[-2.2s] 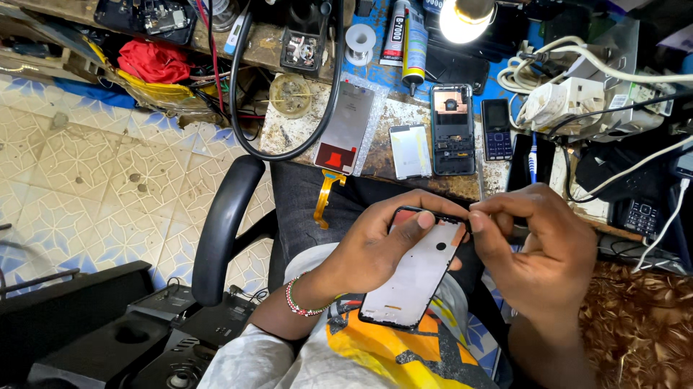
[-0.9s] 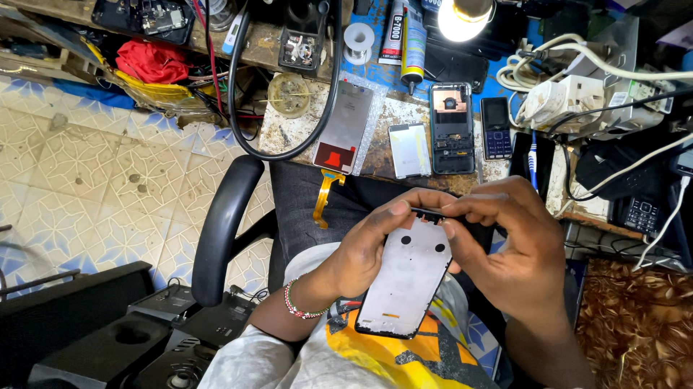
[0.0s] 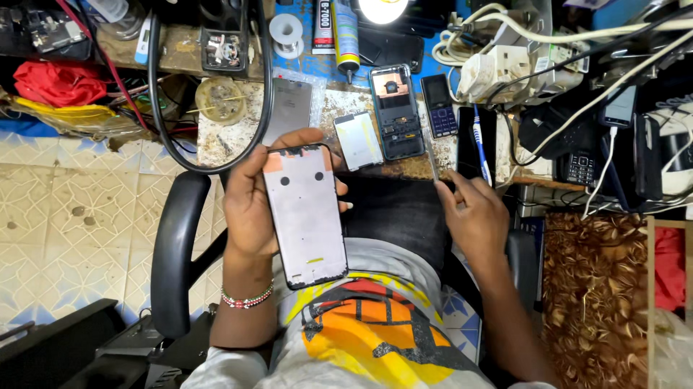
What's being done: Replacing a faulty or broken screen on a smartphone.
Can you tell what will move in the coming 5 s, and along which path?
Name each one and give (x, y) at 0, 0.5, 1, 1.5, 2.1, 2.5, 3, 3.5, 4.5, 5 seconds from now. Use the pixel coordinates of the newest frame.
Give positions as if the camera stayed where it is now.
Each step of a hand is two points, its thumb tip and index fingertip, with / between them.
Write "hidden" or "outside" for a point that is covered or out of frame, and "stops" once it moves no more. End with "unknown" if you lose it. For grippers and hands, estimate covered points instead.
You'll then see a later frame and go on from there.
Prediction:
phone frame with silver plate: (305, 216) (341, 239) (357, 268) (365, 271) (372, 271) (364, 276) (361, 278) (355, 290) stops
metal tweezers: (431, 158) (465, 189) (463, 232) (434, 264) (434, 276) (436, 273) (436, 276) (447, 281) (427, 253) (421, 235)
left hand: (264, 149)/(320, 137) (313, 167)/(371, 163) (333, 191)/(397, 191) (341, 191)/(392, 187) (348, 230)/(349, 197) (345, 195)/(398, 192) (333, 193)/(412, 199) (333, 192)/(413, 211) (341, 202)/(418, 239) (342, 214)/(406, 271)
right hand: (438, 188)/(449, 169) (466, 193)/(460, 202) (472, 236)/(475, 199) (410, 237)/(403, 228) (411, 247)/(402, 236) (409, 245)/(406, 233) (417, 244)/(435, 238) (421, 245)/(422, 226) (403, 232)/(397, 212) (390, 228)/(380, 212)

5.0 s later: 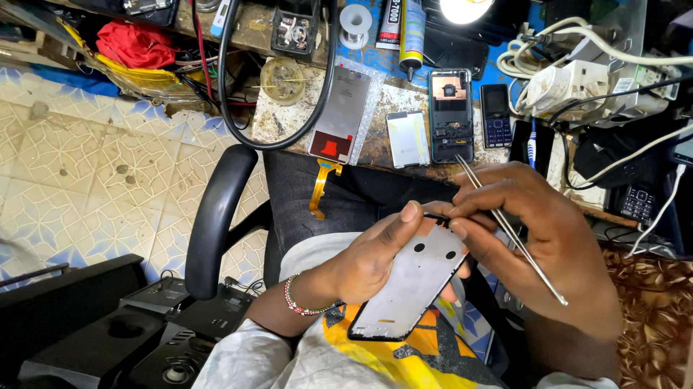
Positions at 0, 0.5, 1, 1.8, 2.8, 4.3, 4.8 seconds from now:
metal tweezers: (511, 230) (520, 224) (556, 289) (548, 296) (563, 300) (561, 300) (571, 295)
left hand: (411, 202)/(461, 270) (403, 196)/(466, 273) (401, 195)/(467, 262) (397, 194)/(471, 229) (399, 197)/(473, 256) stops
right hand: (458, 224)/(451, 206) (476, 224)/(458, 210) (484, 260)/(485, 240) (473, 261)/(477, 241) (486, 270)/(487, 248) (487, 267)/(486, 248) (501, 270)/(500, 250)

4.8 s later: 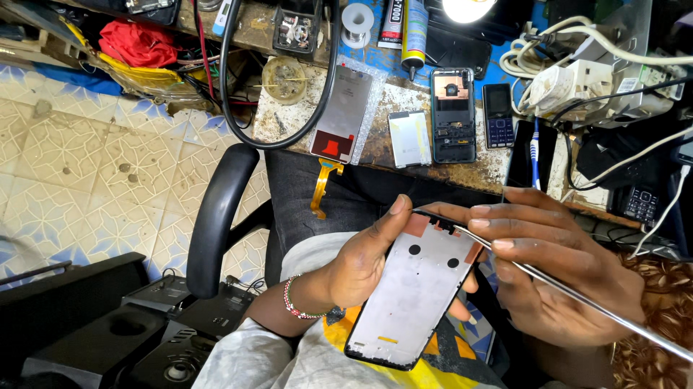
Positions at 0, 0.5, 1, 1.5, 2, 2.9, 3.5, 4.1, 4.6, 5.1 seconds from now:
phone frame with silver plate: (412, 290) (412, 289) (414, 288) (416, 286) (408, 280) (407, 280) (409, 281) (413, 271) (415, 276) (366, 180)
metal tweezers: (574, 294) (573, 298) (575, 288) (519, 236) (507, 227) (517, 219) (516, 233) (513, 201) (531, 184) (512, 146)
left hand: (402, 197)/(478, 256) (402, 197)/(480, 231) (402, 198)/(477, 253) (404, 199)/(468, 270) (412, 200)/(457, 269) (405, 187)/(469, 247) (406, 192)/(464, 239) (409, 186)/(469, 236) (412, 182)/(479, 232) (318, 108)/(400, 113)
right hand: (504, 269)/(503, 249) (496, 268)/(498, 247) (505, 266)/(504, 245) (461, 225)/(450, 205) (450, 220)/(446, 209) (464, 212)/(447, 200) (457, 216)/(456, 209) (456, 207)/(448, 190) (493, 171)/(460, 156) (496, 170)/(504, 202)

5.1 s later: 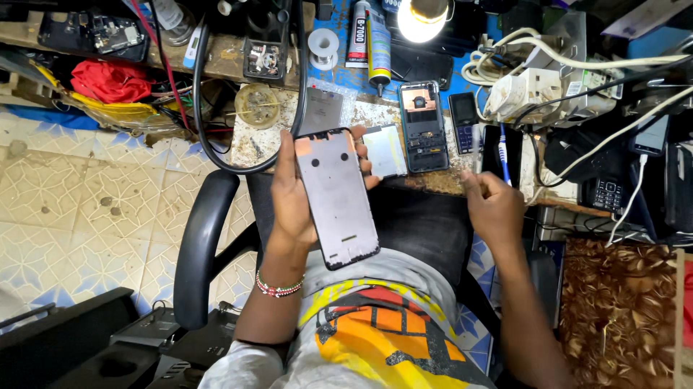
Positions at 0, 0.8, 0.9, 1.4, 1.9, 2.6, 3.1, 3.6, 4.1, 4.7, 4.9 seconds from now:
phone frame with silver plate: (337, 198) (348, 208) (344, 203) (274, 169) (242, 172) (247, 186) (251, 182) (253, 180) (314, 191) (314, 185) (307, 174)
metal tweezers: (476, 151) (448, 172) (447, 171) (447, 177) stops
replacement screen with orange flex cable: (322, 111) (322, 111) (322, 111) (322, 111) (322, 111) (271, 137) (284, 143) (295, 136) (362, 159) (395, 155) (413, 158)
left hand: (283, 134)/(363, 131) (297, 143)/(383, 138) (290, 142)/(373, 133) (204, 122)/(292, 107) (191, 118)/(266, 121) (224, 127)/(271, 147) (225, 124)/(279, 145) (227, 123)/(284, 144) (280, 127)/(348, 143) (271, 124)/(351, 137) (259, 121)/(341, 125)
right hand: (464, 175)/(475, 205) (467, 178)/(469, 204) (463, 183)/(474, 217) (401, 188)/(398, 176) (365, 190)/(355, 179) (319, 166)/(329, 149) (326, 153)/(328, 161) (337, 142)/(330, 150) (402, 162)/(389, 147) (443, 164)/(393, 150) (460, 176)/(407, 151)

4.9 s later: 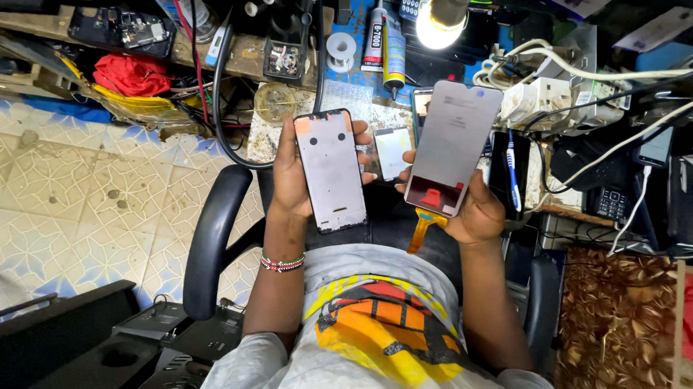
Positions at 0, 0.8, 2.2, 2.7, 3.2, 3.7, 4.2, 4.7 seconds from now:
phone frame with silver plate: (330, 170) (340, 164) (317, 156) (361, 184) (349, 176) (320, 159) (332, 165) (344, 169)
metal tweezers: (465, 177) (465, 177) (465, 177) (465, 177) (465, 177) (471, 169) (494, 218) (403, 228)
replacement screen with orange flex cable: (453, 149) (488, 194) (491, 205) (416, 154) (388, 131) (349, 106) (345, 122) (353, 125)
left hand: (288, 117)/(364, 124) (283, 131)/(342, 118) (257, 137)/(323, 103) (329, 121)/(397, 142) (321, 120)/(375, 127) (270, 116)/(328, 105) (279, 123)/(337, 113) (297, 123)/(355, 113)
right hand: (479, 176)/(427, 151) (480, 206)/(502, 147) (464, 236)/(501, 155) (461, 158)/(427, 157) (477, 148)/(463, 142) (463, 187)/(474, 189) (501, 217)/(486, 209) (392, 226)/(384, 216)

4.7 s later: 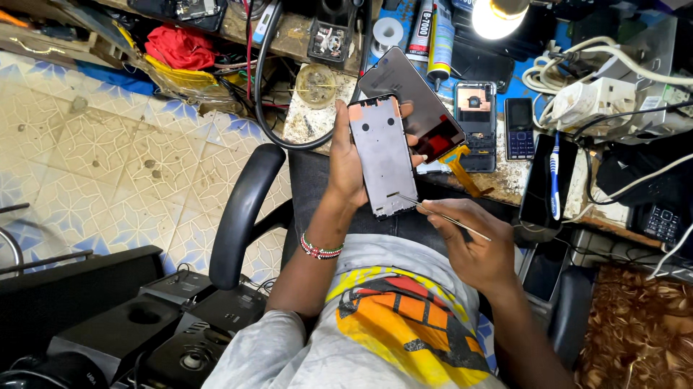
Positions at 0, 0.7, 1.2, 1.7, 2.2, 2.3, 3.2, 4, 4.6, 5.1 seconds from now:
phone frame with silver plate: (382, 156) (389, 161) (388, 160) (398, 168) (395, 166) (395, 166) (391, 159) (396, 160) (407, 167) (406, 167)
metal tweezers: (444, 217) (437, 210) (448, 212) (434, 192) (436, 192) (442, 196) hidden hidden hidden hidden
replacement screen with orange flex cable: (413, 103) (424, 111) (422, 112) (435, 120) (432, 118) (432, 118) (411, 106) (424, 104) (444, 116) (444, 114)
left hand: (342, 104)/(400, 99) (355, 104)/(414, 108) (354, 103)/(411, 109) (360, 106)/(427, 117) (356, 103)/(428, 114) (357, 106)/(427, 117) (355, 108)/(405, 107) (342, 114)/(400, 96) (361, 115)/(420, 106) (362, 115)/(420, 104)
right hand: (427, 217)/(421, 205) (422, 203)/(414, 195) (436, 207)/(423, 202) (427, 189)/(411, 197) (430, 181)/(414, 193) (443, 185)/(425, 197) (457, 211)/(448, 222) (452, 188)/(433, 175) (449, 173)/(426, 158) (449, 180)/(434, 155)

